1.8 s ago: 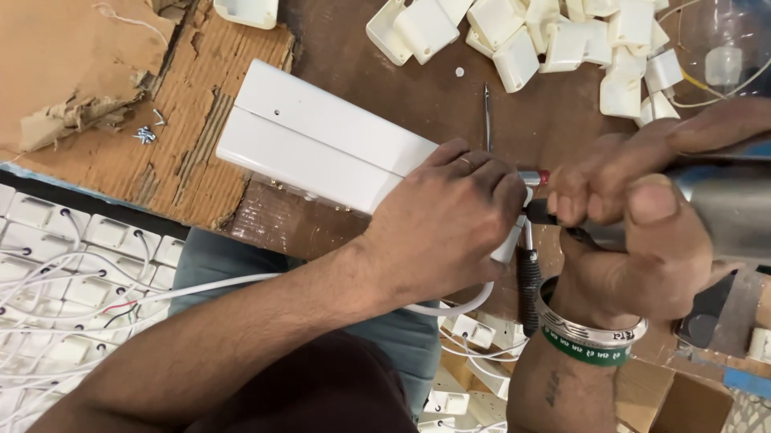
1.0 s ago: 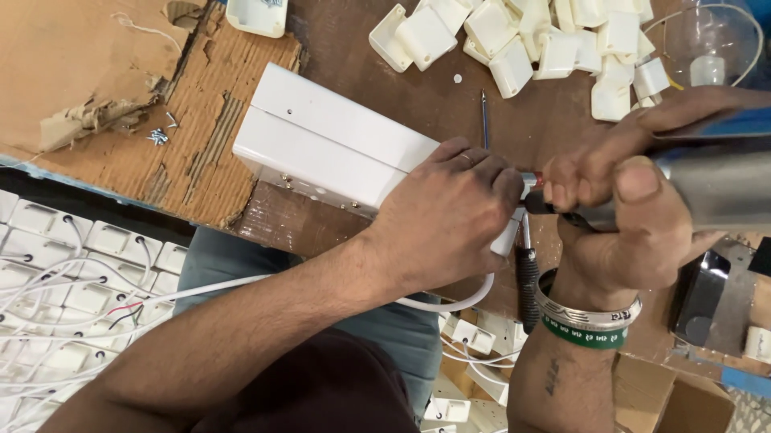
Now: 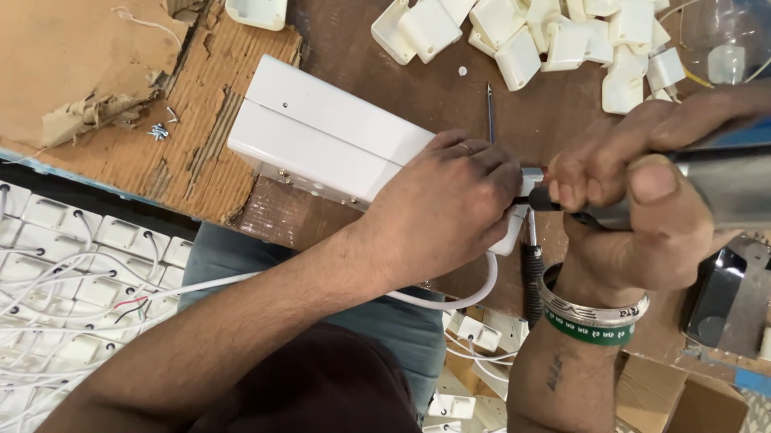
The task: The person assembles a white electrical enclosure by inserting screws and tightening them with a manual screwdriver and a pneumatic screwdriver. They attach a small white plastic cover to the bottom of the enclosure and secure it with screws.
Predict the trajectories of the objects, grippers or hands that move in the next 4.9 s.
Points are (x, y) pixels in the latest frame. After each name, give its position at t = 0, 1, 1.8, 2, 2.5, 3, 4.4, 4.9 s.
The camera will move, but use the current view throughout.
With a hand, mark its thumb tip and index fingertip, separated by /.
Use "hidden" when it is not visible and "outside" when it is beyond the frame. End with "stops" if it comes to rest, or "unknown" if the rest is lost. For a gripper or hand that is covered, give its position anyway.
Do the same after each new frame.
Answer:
white metal enclosure with cable: (373, 161) (379, 162) (378, 161) (378, 160) (395, 163) (403, 152) (453, 162) (453, 162)
silver pneumatic screwdriver: (708, 192) (695, 191) (689, 190) (688, 189) (700, 193) (763, 358) hidden (577, 316)
left hand: (504, 214)/(501, 183) (506, 217)/(505, 186) (504, 213)/(506, 182) (512, 222)/(507, 181) (512, 227)/(517, 192) (518, 245)/(514, 206) (225, 169)/(222, 146) (217, 115)/(206, 109)
right hand: (650, 182)/(659, 153) (634, 179)/(656, 127) (642, 183)/(647, 149) (632, 176)/(642, 141) outside/(699, 174) outside unknown

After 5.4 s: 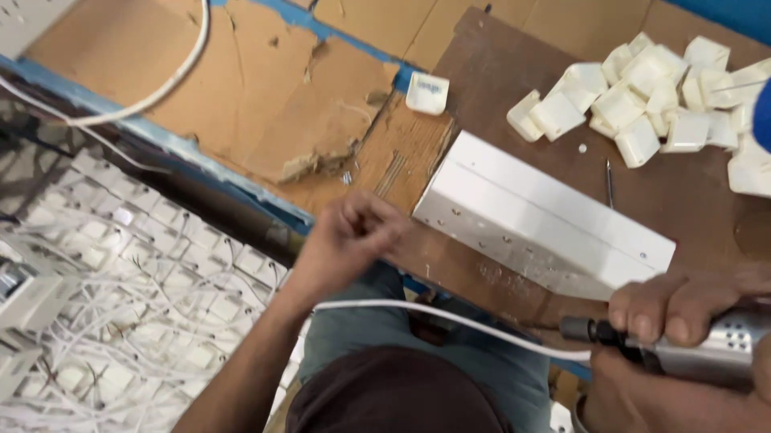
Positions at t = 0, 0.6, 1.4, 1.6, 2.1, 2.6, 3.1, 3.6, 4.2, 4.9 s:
silver pneumatic screwdriver: (717, 349) (659, 297) (649, 191) (636, 145) (587, 93) (569, 85) (586, 87) (582, 88) (580, 82) (575, 81)
small silver screw: hidden (467, 293) (474, 218) (478, 193) (473, 162) (464, 157) (473, 161) (472, 161) stops
left hand: (394, 222)/(392, 223) (450, 299)/(455, 269) (466, 226)/(456, 160) (471, 203)/(462, 125) (482, 187)/(462, 109) (505, 182)/(477, 116) (488, 166)/(471, 157) (487, 164)/(472, 156) (487, 162)/(473, 152) (482, 160)/(471, 145)
right hand: (728, 326)/(689, 347) (696, 287)/(665, 264) (693, 148)/(655, 126) (673, 73)/(636, 57) (594, 65)/(579, 53) (546, 67)/(553, 39) (554, 88)/(563, 55) (556, 90)/(564, 40) (551, 88)/(557, 67) (540, 83)/(554, 61)

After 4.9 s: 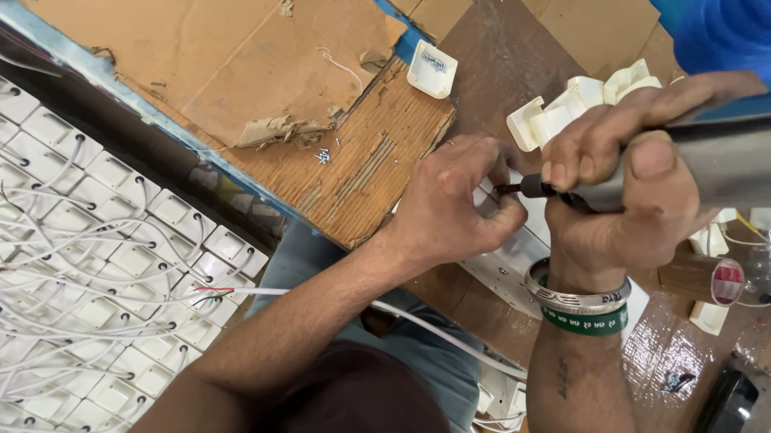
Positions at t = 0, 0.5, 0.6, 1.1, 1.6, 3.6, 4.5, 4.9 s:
white metal enclosure with cable: (526, 249) (524, 247) (525, 247) (523, 246) (523, 244) (591, 309) (551, 297) (553, 302)
silver pneumatic screwdriver: (687, 166) (682, 158) (682, 156) (680, 155) (675, 154) hidden (616, 358) (627, 373)
small silver screw: (498, 190) (494, 187) (494, 188) (493, 185) (493, 183) (506, 241) stops
left hand: (506, 195)/(501, 175) (507, 194)/(505, 168) (506, 194)/(504, 167) (504, 190)/(502, 166) (505, 189)/(503, 164) (484, 197)/(507, 166) (479, 222)/(476, 187) (480, 227)/(481, 191)
right hand: (643, 152)/(661, 121) (643, 149)/(657, 119) (643, 144)/(656, 118) (644, 147)/(651, 113) (642, 142)/(648, 90) unknown

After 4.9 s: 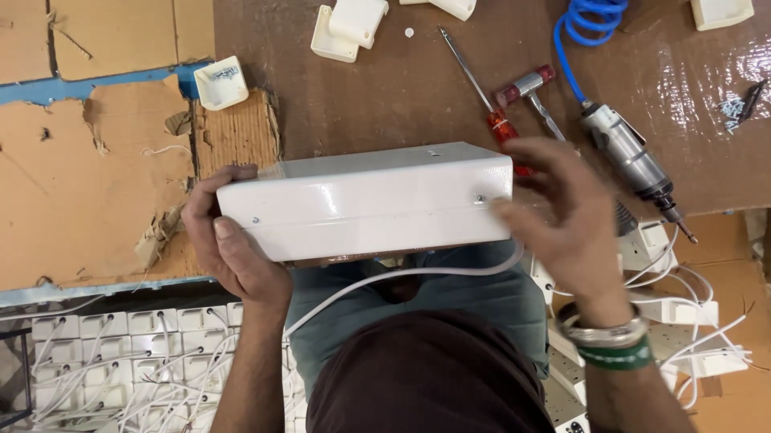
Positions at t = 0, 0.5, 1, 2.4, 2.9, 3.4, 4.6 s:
white metal enclosure with cable: (367, 203) (374, 216) (364, 213) (334, 159) (325, 142) stops
red-handled screwdriver: (492, 113) (492, 113) (492, 113) (516, 93) (532, 60) (558, 1) (599, 32)
small silver screw: (255, 220) (263, 267) (267, 273) hidden (246, 131) stops
left hand: (221, 221)/(228, 181) (206, 248)/(231, 197) (213, 255)/(233, 200) (242, 124)/(231, 111) (441, 141)/(432, 106) (443, 136)/(432, 103) (440, 134)/(427, 103)
right hand: (502, 194)/(519, 139) (506, 211)/(485, 196) (495, 215)/(476, 194) (553, 124)/(572, 104) unknown

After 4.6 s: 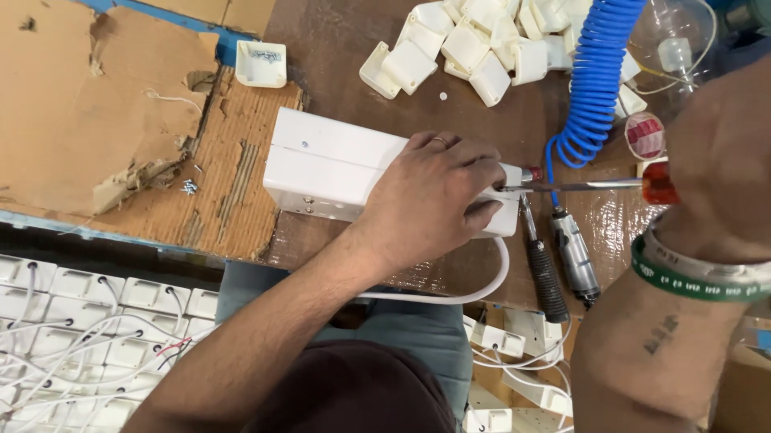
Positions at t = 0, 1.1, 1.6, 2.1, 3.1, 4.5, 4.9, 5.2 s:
white metal enclosure with cable: (383, 174) (382, 164) (377, 165) (380, 162) (381, 236) (391, 256) (372, 260) (378, 261)
red-handled screwdriver: (638, 183) hidden hidden (630, 140) hidden (561, 206) (504, 221) (505, 213)
small silver screw: (305, 144) (305, 144) (305, 144) (305, 144) (275, 242) (289, 261) (264, 279) (273, 272)
left hand: (494, 211)/(490, 182) (492, 204)/(493, 174) (488, 201)/(490, 174) (490, 202)/(492, 173) (417, 309)/(449, 236) (423, 296)/(450, 263) (406, 315)/(433, 272) (414, 321)/(440, 270)

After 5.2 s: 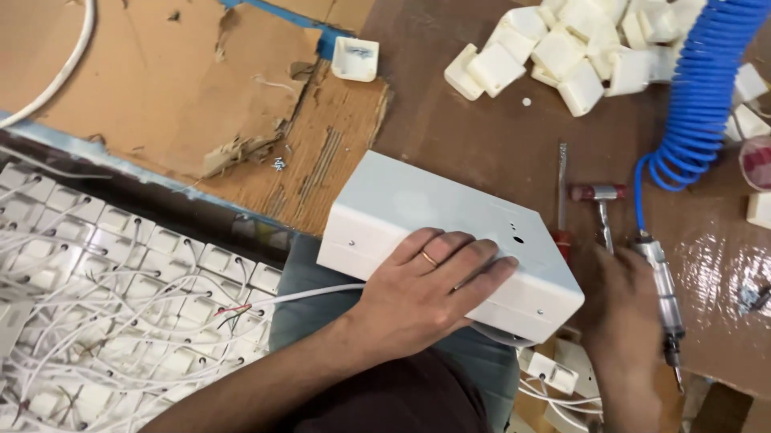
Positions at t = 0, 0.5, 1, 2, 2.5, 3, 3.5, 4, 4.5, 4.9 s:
white metal enclosure with cable: (448, 244) (440, 254) (453, 257) (479, 228) (469, 208) (469, 206) (462, 201) stops
red-tipped mallet with black grip: (607, 241) (607, 241) (607, 241) (607, 241) (607, 241) (620, 273) (570, 392) (598, 354) (574, 332) (590, 396)
small silver screw: (352, 243) (340, 276) hidden hidden hidden hidden hidden hidden hidden hidden
left hand: (474, 306)/(507, 259) (455, 332)/(460, 286) (371, 238)/(374, 216) (368, 140)/(392, 150) (509, 249)/(474, 162) (532, 269)/(507, 174) (531, 273)/(501, 167) stops
right hand: (598, 299)/(602, 249) (557, 271)/(516, 261) (524, 301)/(532, 270) (647, 272)/(585, 229) (651, 233)/(584, 203) (618, 288)/(641, 278) (548, 388)/(527, 369) (574, 357)/(540, 355) (599, 326)/(546, 350) (563, 376)/(547, 362)

